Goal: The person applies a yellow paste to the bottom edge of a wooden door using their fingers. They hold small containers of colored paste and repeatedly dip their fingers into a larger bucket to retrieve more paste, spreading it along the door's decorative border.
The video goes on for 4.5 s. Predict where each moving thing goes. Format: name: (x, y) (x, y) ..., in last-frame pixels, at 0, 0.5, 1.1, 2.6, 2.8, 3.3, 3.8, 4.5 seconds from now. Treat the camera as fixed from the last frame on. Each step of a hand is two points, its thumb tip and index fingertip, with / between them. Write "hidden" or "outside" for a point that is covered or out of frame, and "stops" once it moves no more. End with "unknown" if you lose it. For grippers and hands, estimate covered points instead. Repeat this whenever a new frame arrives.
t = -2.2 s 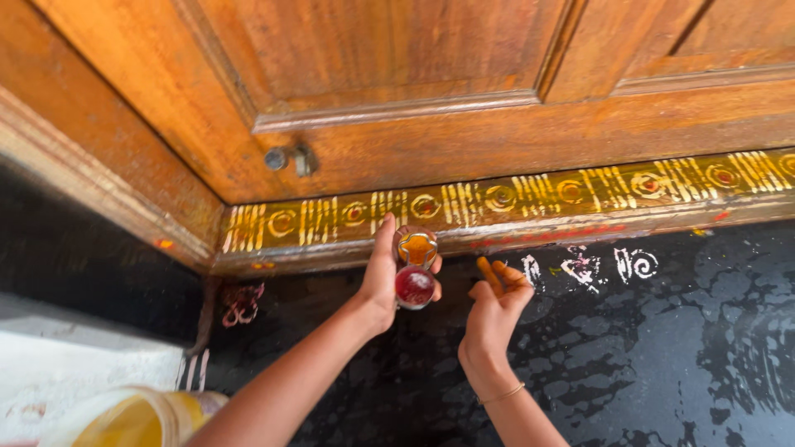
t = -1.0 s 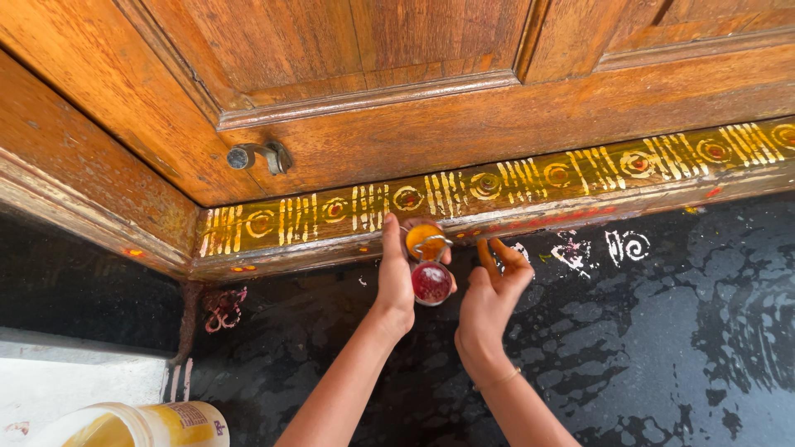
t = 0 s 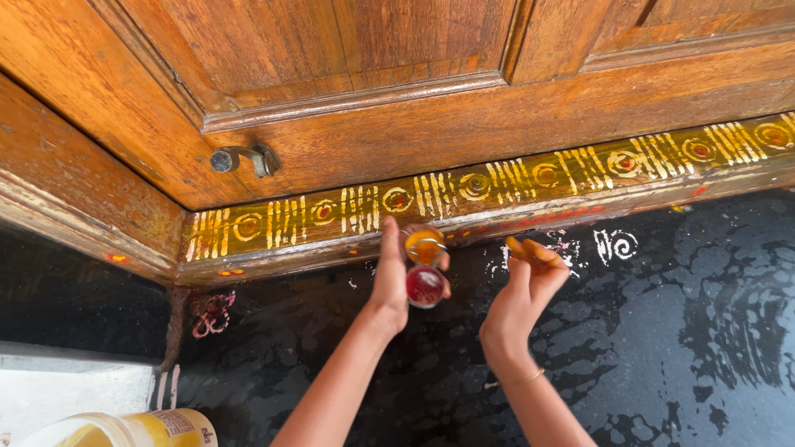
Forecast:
small steel twin-cup holder with yellow and red paste: (425, 267) (409, 256) (411, 259) (437, 267) (436, 262) (442, 264) (442, 265) (453, 274)
left hand: (385, 219)/(437, 239) (363, 215)/(415, 227) (365, 217)/(417, 229) (400, 216)/(456, 240) (398, 213)/(451, 234) (402, 213)/(455, 235) (405, 213)/(457, 235) (425, 217)/(473, 243)
right hand: (515, 258)/(533, 248) (489, 267)/(518, 242) (466, 272)/(497, 238) (510, 268)/(534, 244) (516, 265)/(550, 244) (506, 259)/(538, 236) (518, 259)/(551, 234) (487, 273)/(485, 249)

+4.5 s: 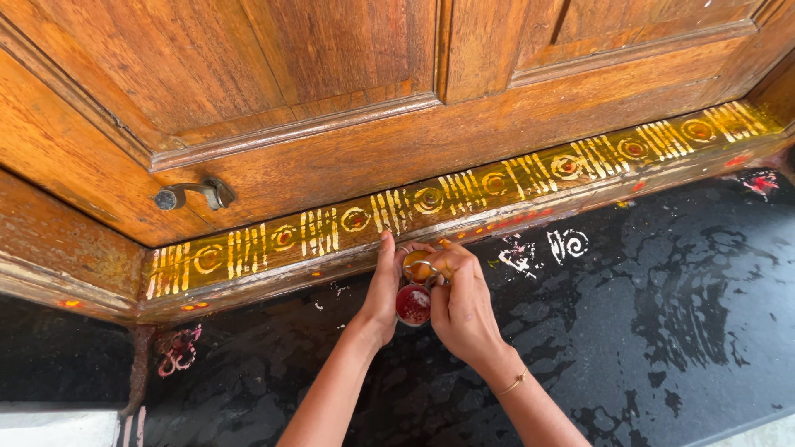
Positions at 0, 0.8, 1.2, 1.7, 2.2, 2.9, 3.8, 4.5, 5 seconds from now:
small steel twin-cup holder with yellow and red paste: (415, 286) (414, 281) (421, 263) (426, 266) (430, 270) (429, 272) (427, 272) (516, 269) (565, 277)
left hand: (382, 233)/(433, 253) (375, 232)/(426, 252) (378, 218)/(429, 235) (385, 218)/(437, 237) (391, 221)/(443, 239) (389, 224)/(440, 244) (388, 225)/(437, 243) (485, 202)/(529, 239) (536, 213)/(583, 250)
right hand: (446, 282)/(440, 259) (492, 259)/(521, 235) (497, 257)/(527, 233) (503, 260)/(532, 234) (460, 262)/(462, 238) (521, 250)/(556, 230) (541, 245)/(577, 220) (593, 265)/(594, 218) (616, 289)/(620, 252)

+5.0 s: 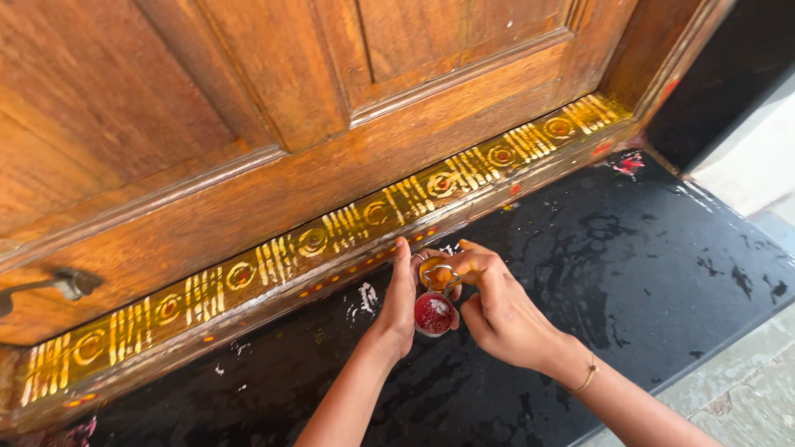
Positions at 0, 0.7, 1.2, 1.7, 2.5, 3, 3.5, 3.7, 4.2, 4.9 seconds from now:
small steel twin-cup holder with yellow and red paste: (435, 293) (436, 278) (431, 281) (435, 287) (449, 281) (478, 252) (502, 209) (502, 213) (505, 219) (509, 226)
left hand: (395, 238)/(451, 263) (397, 228)/(451, 249) (390, 231)/(443, 248) (395, 235)/(449, 258) (414, 232)/(464, 254) (446, 203)/(496, 226) (468, 168)/(518, 188) (471, 168)/(518, 191) (476, 169)/(522, 195) (482, 172)/(528, 202)
right hand: (474, 298)/(461, 265) (520, 218)/(543, 191) (504, 212)/(531, 185) (517, 244)/(537, 203) (532, 250)/(538, 214) (597, 169)/(625, 152) (596, 167)/(624, 152) (596, 160)/(626, 146) (613, 172)/(642, 146) (622, 171)/(636, 139)

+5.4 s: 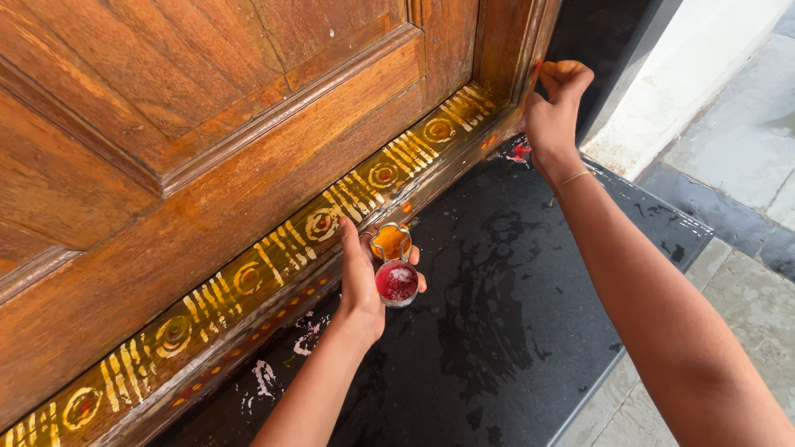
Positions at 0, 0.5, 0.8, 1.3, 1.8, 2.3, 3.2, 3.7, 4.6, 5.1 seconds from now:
small steel twin-cup holder with yellow and red paste: (394, 262) (389, 270) (370, 290) (178, 433) outside outside outside stops
left hand: (339, 219)/(400, 232) (336, 228)/(399, 240) (313, 250)/(378, 262) (59, 411)/(181, 383) outside outside outside outside outside outside
right hand: (534, 98)/(558, 68) (532, 94)/(560, 68) (474, 164)/(484, 140) outside/(94, 427) outside outside outside outside outside outside

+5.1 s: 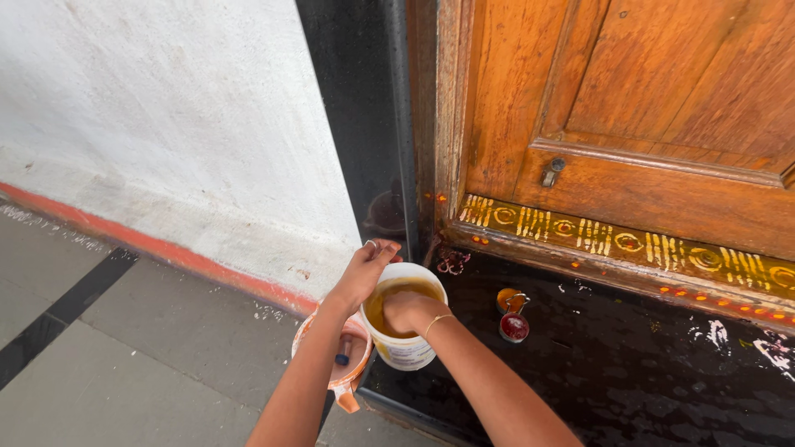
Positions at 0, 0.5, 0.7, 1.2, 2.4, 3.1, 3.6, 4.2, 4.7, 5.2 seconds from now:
left hand: (392, 246)/(398, 250) (388, 246)/(394, 249) (388, 247)/(394, 250) (394, 250)/(389, 255) (399, 258)/(390, 253) (386, 246)/(379, 255) outside outside (373, 420)/(352, 392) (305, 426)/(303, 426)
right hand: (393, 316)/(391, 316) (398, 317)/(388, 308) (397, 317)/(380, 310) (396, 321)/(394, 318) (400, 272)/(391, 271) (388, 306)/(385, 299) (318, 396)/(314, 394) outside/(329, 435) (351, 394)/(344, 395) outside/(325, 408)

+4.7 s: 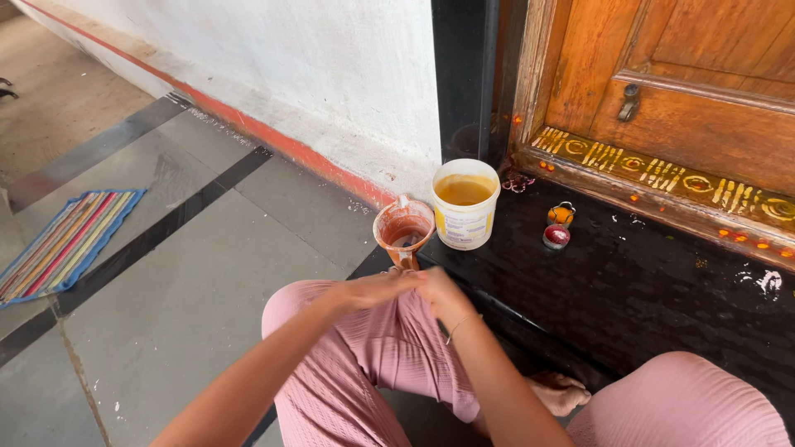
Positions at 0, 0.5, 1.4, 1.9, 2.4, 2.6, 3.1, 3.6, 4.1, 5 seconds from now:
orange plastic mug with white stains: (405, 231) (405, 231) (405, 231) (396, 224) (314, 48) outside outside (783, 294) (768, 315) (768, 315)
left hand: (418, 278)/(405, 268) (367, 280)/(365, 283) (350, 212)/(335, 206) (387, 257)/(373, 262) (303, 108)/(299, 119) (383, 57)/(372, 68) (760, 130)/(739, 128) (743, 252)/(745, 253) outside (762, 176)/(725, 199)
right hand: (403, 274)/(398, 275) (379, 310)/(384, 267) (384, 274)/(385, 278) (392, 272)/(393, 272) (413, 142)/(411, 138) (479, 51)/(482, 46) (779, 135)/outside (753, 285)/(757, 288) outside (720, 296)/(722, 293)

